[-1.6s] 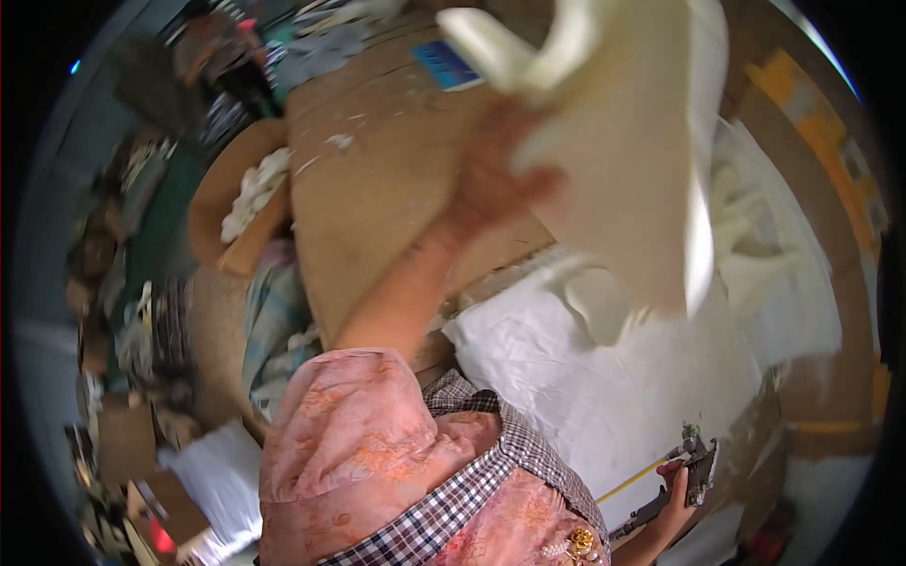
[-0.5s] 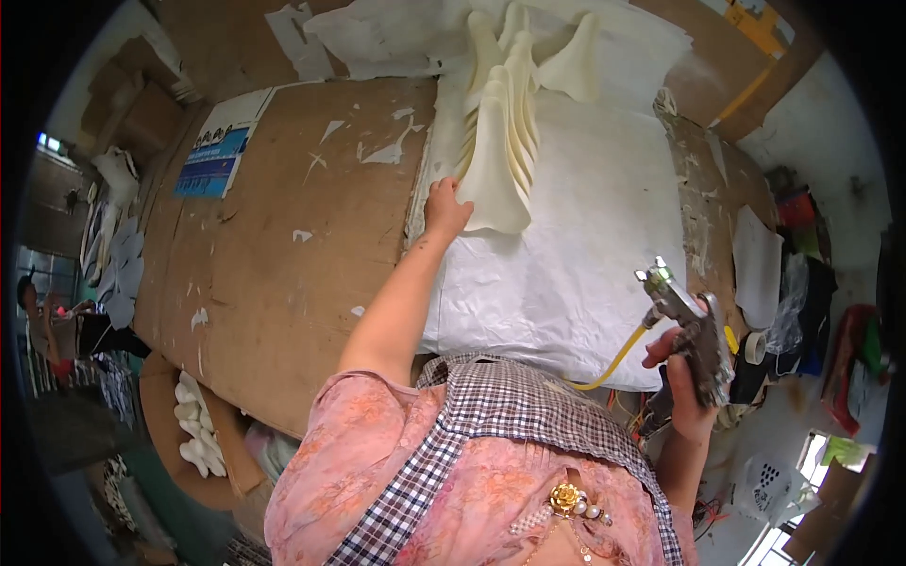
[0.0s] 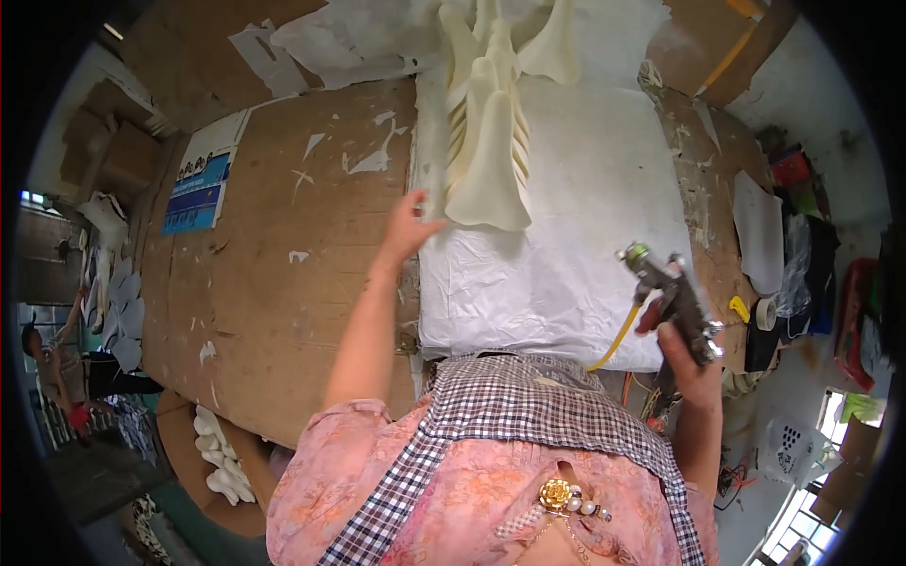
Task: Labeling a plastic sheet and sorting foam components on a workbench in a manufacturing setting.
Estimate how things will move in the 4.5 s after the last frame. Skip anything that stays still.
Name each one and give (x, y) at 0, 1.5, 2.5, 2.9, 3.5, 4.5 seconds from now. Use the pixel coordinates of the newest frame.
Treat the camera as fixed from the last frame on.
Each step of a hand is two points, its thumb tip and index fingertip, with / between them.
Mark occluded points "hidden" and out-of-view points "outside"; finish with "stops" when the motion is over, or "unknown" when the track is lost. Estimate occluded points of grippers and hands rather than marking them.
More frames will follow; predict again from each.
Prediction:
metal spray gun with yellow hose: (677, 301) (735, 222) (676, 265) (678, 304) (638, 285) (644, 283)
bunch of cream foam saddle pads: (488, 173) (484, 170) (423, 1) (339, 154) (502, 160) (203, 477)
left hand: (440, 218)/(430, 198) (451, 195)/(434, 171) (386, 42)/(356, 11) (324, 191)/(309, 170) (484, 184)/(468, 153) (303, 230)/(287, 226)
right hand: (658, 329)/(668, 272) (721, 232)/(725, 199) (671, 293)/(669, 241) (660, 327)/(673, 274) (621, 310)/(635, 260) (627, 309)/(635, 256)

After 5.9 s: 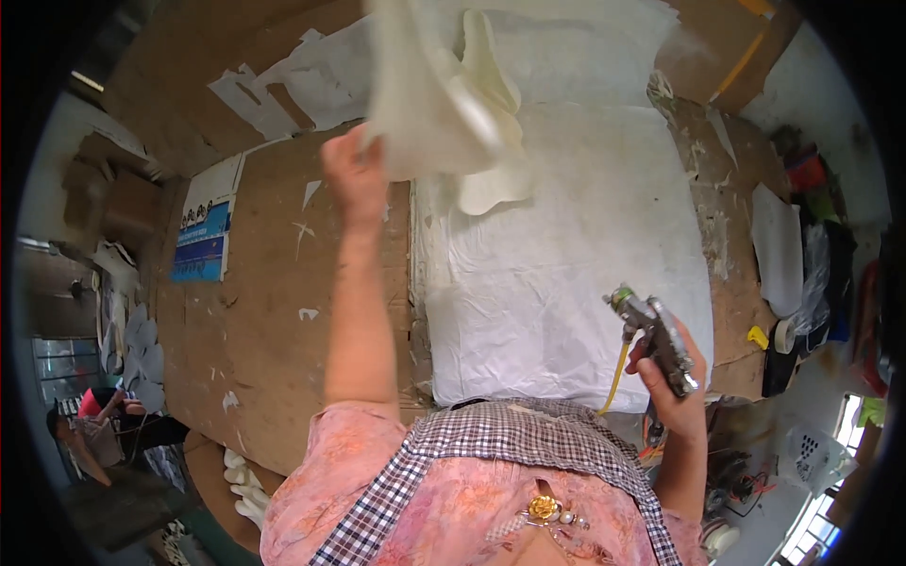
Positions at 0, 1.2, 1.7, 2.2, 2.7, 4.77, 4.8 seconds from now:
metal spray gun with yellow hose: (657, 341) (693, 296) (663, 315) (657, 291) (635, 289) (605, 213) (602, 218)
bunch of cream foam saddle pads: (428, 102) (395, 212) (513, 171) (353, 244) (192, 499) hidden hidden
bunch of cream foam saddle pads: (488, 99) (488, 99) (488, 99) (488, 99) (488, 99) (341, 140) (339, 138)
left hand: (385, 139)/(369, 128) (367, 240)/(364, 229) (475, 187)/(456, 149) (345, 296)/(329, 285) (258, 396)/(258, 404) (381, 196)/(371, 182) (375, 198)/(366, 184)
right hand: (638, 365)/(656, 311) (671, 323)/(682, 262) (644, 336)/(656, 290) (645, 315)/(645, 290) (617, 318)/(618, 263) (597, 239)/(608, 179) (592, 245)/(596, 186)

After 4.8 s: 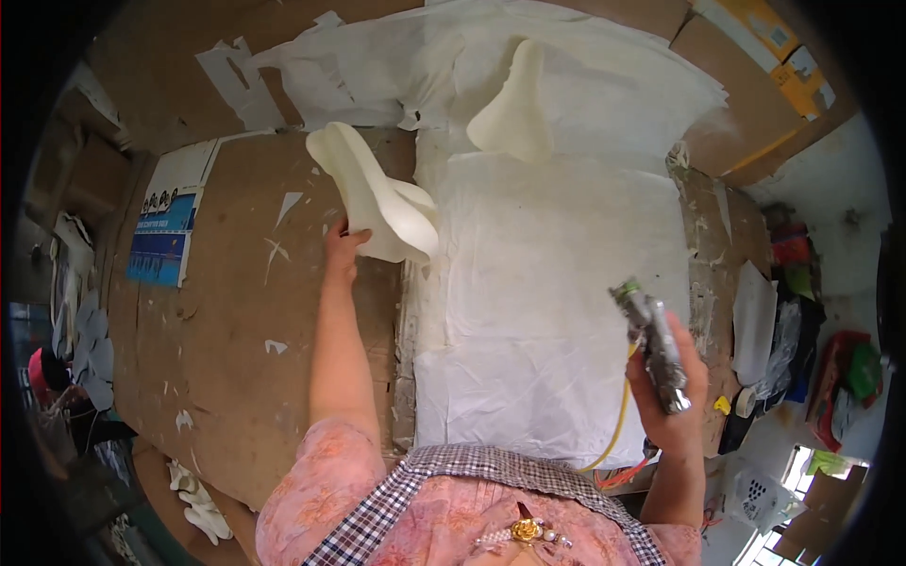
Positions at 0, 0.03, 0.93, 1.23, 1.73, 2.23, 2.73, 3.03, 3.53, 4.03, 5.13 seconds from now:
metal spray gun with yellow hose: (654, 345) (647, 345) (663, 322) (647, 320) (680, 337) hidden hidden hidden hidden hidden hidden
bunch of cream foam saddle pads: (379, 201) (377, 198) (400, 374) outside hidden hidden hidden hidden hidden hidden hidden
striped woven sack: outside outside outside outside outside outside outside outside outside outside (358, 551)
stack of cream foam saddle pads: hidden hidden hidden hidden hidden hidden (346, 510) (363, 520) (389, 533) (393, 527) (436, 352)
left hand: (374, 229)/(363, 208) (367, 231)/(357, 210) (396, 317)/(378, 289) outside outside/(420, 563) outside outside outside outside outside outside
right hand: (640, 367)/(666, 312) (630, 367)/(650, 314) (647, 336)/(648, 326) (638, 343)/(635, 318) (678, 310)/(683, 278) outside (380, 520)/(370, 501) (364, 527)/(365, 505) (381, 526)/(381, 546) (385, 527)/(386, 534) (483, 331)/(459, 264)

